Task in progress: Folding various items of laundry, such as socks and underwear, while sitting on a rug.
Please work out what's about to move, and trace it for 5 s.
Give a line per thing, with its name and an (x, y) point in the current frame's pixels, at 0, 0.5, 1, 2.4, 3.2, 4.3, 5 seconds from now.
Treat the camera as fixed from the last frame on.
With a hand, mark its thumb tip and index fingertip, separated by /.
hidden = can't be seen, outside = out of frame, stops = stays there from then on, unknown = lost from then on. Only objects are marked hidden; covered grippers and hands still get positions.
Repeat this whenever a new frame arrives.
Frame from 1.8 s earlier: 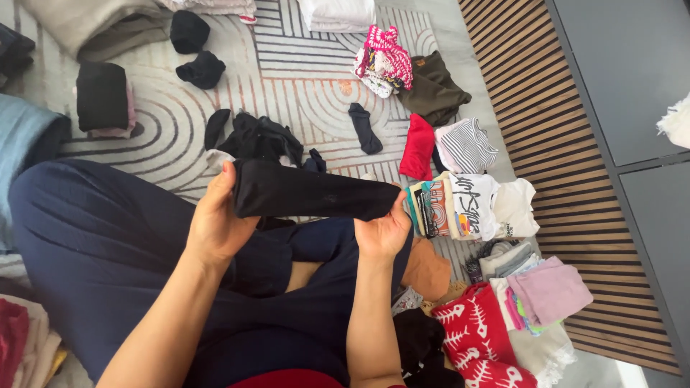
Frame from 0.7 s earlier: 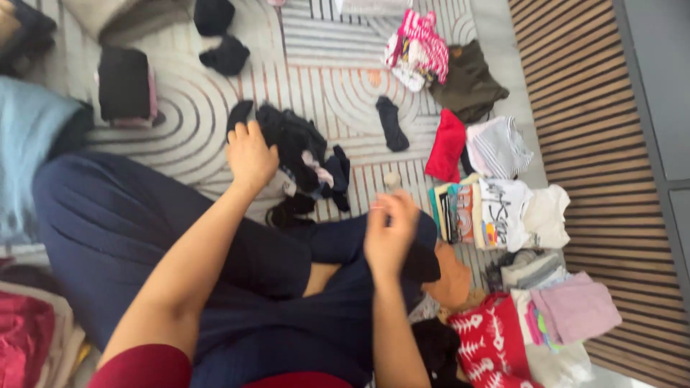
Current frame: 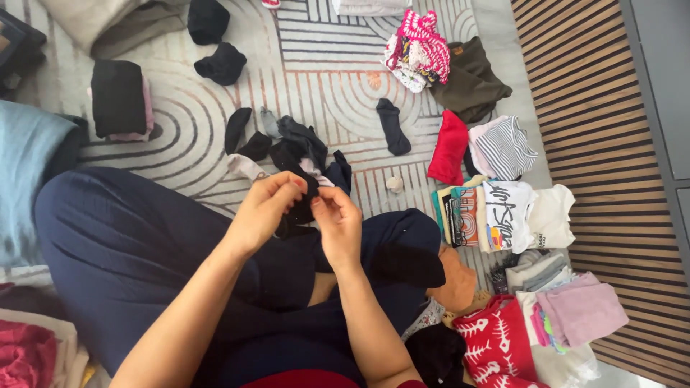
long black sock: (302, 199) (317, 220) (321, 213) (331, 244) (306, 248) (165, 260) (165, 260)
black sock: (244, 136) (244, 136) (244, 136) (244, 136) (244, 136) (246, 147) (312, 216)
left hand: (302, 188)/(304, 196) (301, 209)/(301, 202) (313, 217)/(301, 207) (300, 236)/(333, 221) (236, 224)/(247, 218) (257, 180)/(253, 173) (300, 204)/(304, 209)
right hand: (314, 199)/(313, 194) (344, 219)/(340, 213) (332, 223)/(347, 196) (367, 208)/(354, 205) (377, 222)/(368, 218) (264, 157)/(271, 150) (319, 199)/(317, 184)

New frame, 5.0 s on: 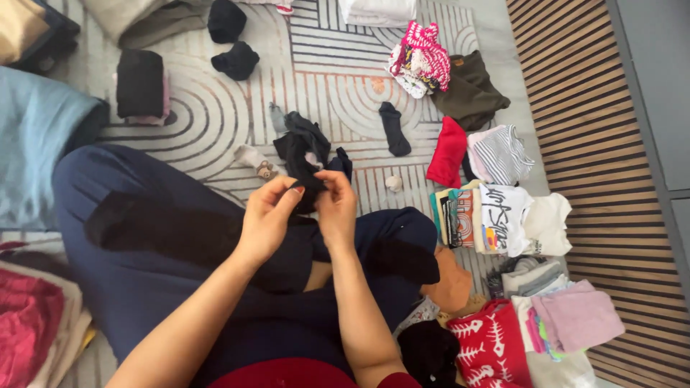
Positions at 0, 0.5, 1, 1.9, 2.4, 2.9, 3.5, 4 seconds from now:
black sock: (307, 194) (274, 192) (320, 212) (323, 210) (331, 225) (329, 210) (336, 209) (444, 251)
left hand: (298, 189)/(301, 195) (276, 185)/(275, 188) (314, 212)/(323, 203) (312, 207)/(301, 193) (318, 237)/(334, 228) (316, 224)/(332, 200) (250, 173)/(276, 171) (371, 207)/(371, 224)
right hand: (317, 190)/(315, 175) (363, 208)/(359, 206) (341, 204)/(344, 194) (327, 218)/(350, 190) (358, 200)/(360, 169) (353, 198)/(342, 191) (431, 208)/(418, 198) (520, 289)/(514, 278)

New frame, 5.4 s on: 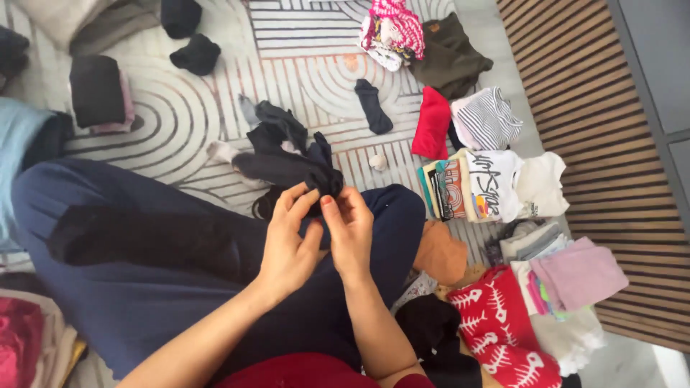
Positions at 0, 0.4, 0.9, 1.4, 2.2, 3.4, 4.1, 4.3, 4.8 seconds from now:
black sock: (307, 175) (295, 191) (292, 200) (293, 228) (257, 158) hidden (192, 8) stops
black sock: (291, 170) (288, 188) (297, 196) (298, 226) (260, 160) hidden (192, 8) stops
dark grey sock: (282, 122) (282, 122) (282, 122) (282, 122) (282, 122) (282, 122) (261, 157) (274, 167) (292, 189)
left hand: (315, 218)/(316, 190) (300, 207)/(286, 175) (280, 185)/(294, 190) (281, 200)/(288, 208) (244, 164)/(249, 171) (245, 177)/(247, 174) (268, 181)/(260, 163) (273, 182)/(273, 175) (272, 192)/(272, 189)
right hand: (326, 199)/(325, 192) (317, 200)/(310, 197) (326, 196)/(312, 187) (324, 193)/(313, 188) (274, 160)/(273, 147) (315, 133)/(315, 128) (289, 150)/(277, 151) (286, 180)/(282, 164) (320, 178)/(313, 178)

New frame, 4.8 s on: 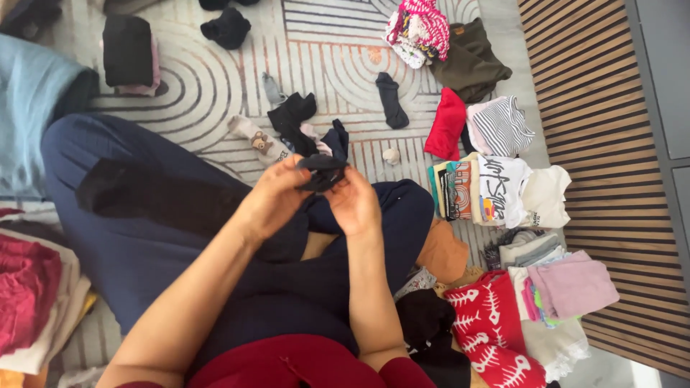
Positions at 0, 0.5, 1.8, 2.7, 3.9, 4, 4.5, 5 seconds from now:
dark grey sock: (321, 172) (320, 170) (302, 185) (301, 189) (308, 150) (291, 160) (310, 183) (276, 177)
dark grey sock: (390, 100) (390, 100) (390, 100) (390, 100) (383, 112) (380, 114) (358, 158) (343, 184)
left hand: (304, 171)/(305, 168) (317, 182)/(311, 158) (308, 204)/(313, 152) (277, 171)/(277, 184) (303, 159)/(306, 157) (292, 161)/(295, 168) (319, 146)/(334, 141) (285, 165)/(286, 159)
right hand: (348, 167)/(342, 166) (325, 172)/(338, 165) (330, 190)/(335, 186) (343, 196)/(360, 191) (386, 135)/(393, 124) (387, 131)/(388, 129) (393, 144)/(378, 138) (402, 176)/(397, 171)

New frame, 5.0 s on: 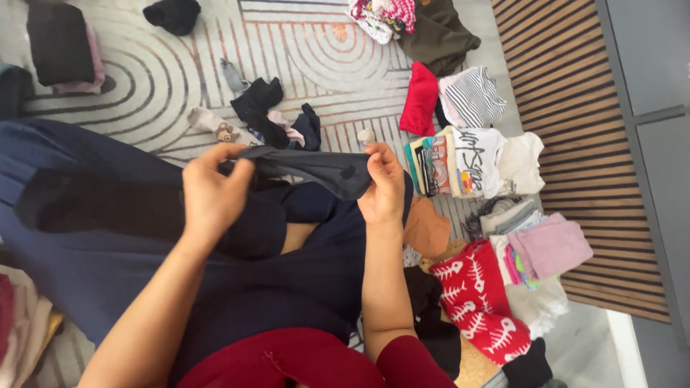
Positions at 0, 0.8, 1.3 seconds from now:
dark grey sock: (239, 172) (257, 207) (272, 176)
dark grey sock: (315, 170) (321, 194) (311, 177)
left hand: (247, 158)/(247, 151) (241, 168)/(262, 145) (254, 195)/(254, 188)
right hand: (376, 156)/(370, 151) (371, 178)/(368, 161) (364, 184)/(353, 183)

